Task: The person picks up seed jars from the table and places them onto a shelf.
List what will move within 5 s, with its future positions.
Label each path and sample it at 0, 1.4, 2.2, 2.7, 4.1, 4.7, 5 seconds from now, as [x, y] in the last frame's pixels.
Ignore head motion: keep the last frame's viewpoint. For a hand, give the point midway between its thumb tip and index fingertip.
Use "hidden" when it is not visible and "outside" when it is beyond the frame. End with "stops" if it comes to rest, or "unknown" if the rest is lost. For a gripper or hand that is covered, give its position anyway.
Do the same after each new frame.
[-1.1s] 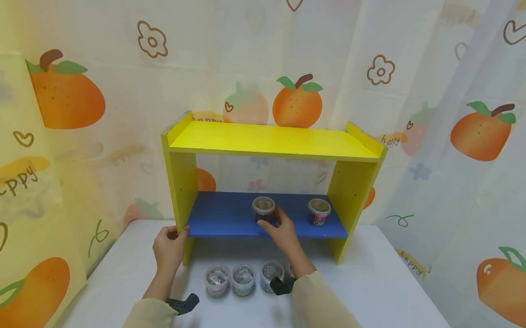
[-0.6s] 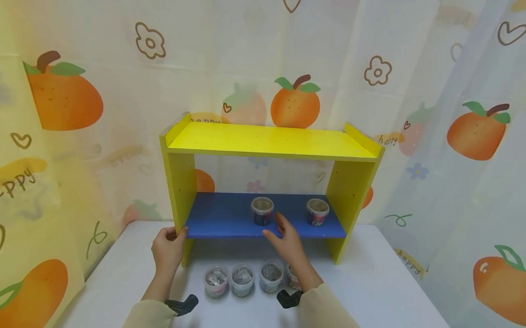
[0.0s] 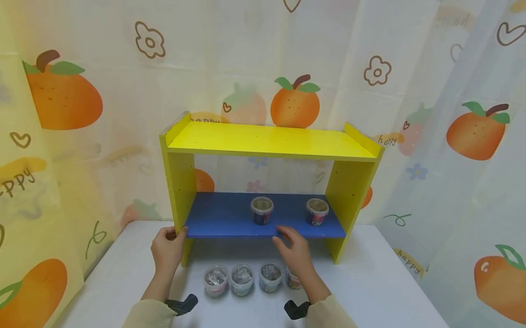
right hand: [270, 232] [280, 258] [285, 266] [287, 266] [290, 267] stops

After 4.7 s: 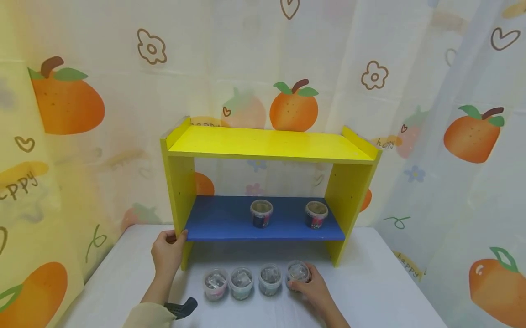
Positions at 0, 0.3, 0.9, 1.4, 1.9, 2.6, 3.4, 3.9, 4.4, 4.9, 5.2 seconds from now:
seed jar with pink label: [298, 275] [298, 275] [298, 273] [299, 267] [301, 259] [288, 248] [268, 240] [252, 237] [240, 231] [231, 225] [228, 221]
right hand: [290, 271] [291, 271] [291, 268] [293, 258] [296, 251] [283, 243] [263, 235] [247, 232] [234, 226] [225, 221] [222, 218]

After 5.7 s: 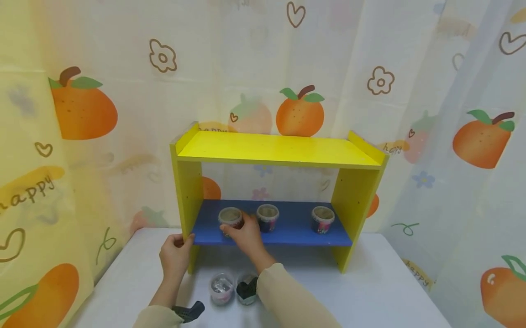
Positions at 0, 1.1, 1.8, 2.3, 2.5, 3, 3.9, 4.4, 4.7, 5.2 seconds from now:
seed jar with pink label: [231, 220] [222, 215] stops
right hand: [223, 219] [218, 221] [223, 226] [230, 235] [231, 239] [241, 246] [251, 257] [263, 271] [262, 275] [261, 279]

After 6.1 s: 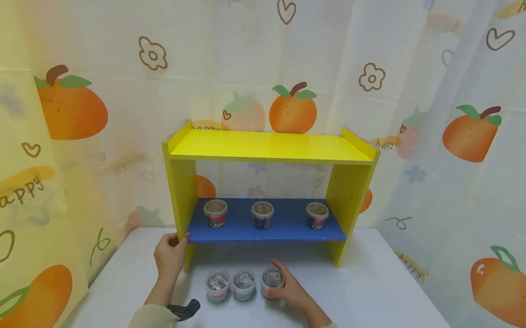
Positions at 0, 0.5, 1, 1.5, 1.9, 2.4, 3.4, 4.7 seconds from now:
seed jar with green label: [272, 282] [273, 283] [281, 278] [301, 243] [323, 210] [341, 179] [347, 143] [347, 140]
right hand: [264, 273] [265, 275] [273, 271] [294, 236] [315, 205] [334, 172] [340, 136] [341, 136]

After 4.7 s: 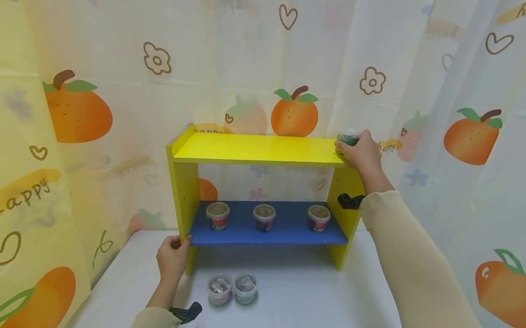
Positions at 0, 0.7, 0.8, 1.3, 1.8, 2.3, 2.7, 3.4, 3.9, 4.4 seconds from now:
right hand: [342, 139] [348, 137] [348, 138] [343, 161] [291, 215] [252, 260] [241, 274] [239, 281] stops

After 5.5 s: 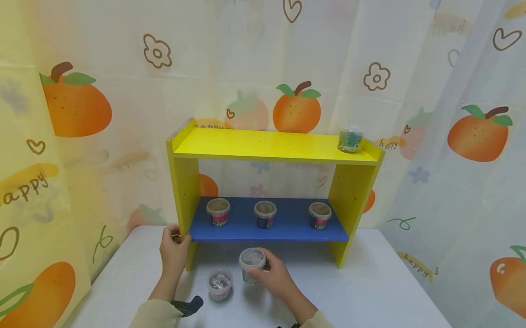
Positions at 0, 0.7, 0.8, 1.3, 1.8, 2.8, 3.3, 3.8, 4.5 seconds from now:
seed jar with green label: [252, 264] [277, 194] [279, 185] [291, 146] [287, 140] [282, 135] stops
right hand: [246, 256] [269, 187] [272, 177] [282, 140] [279, 134] [273, 130] [274, 131] [282, 132] [244, 211]

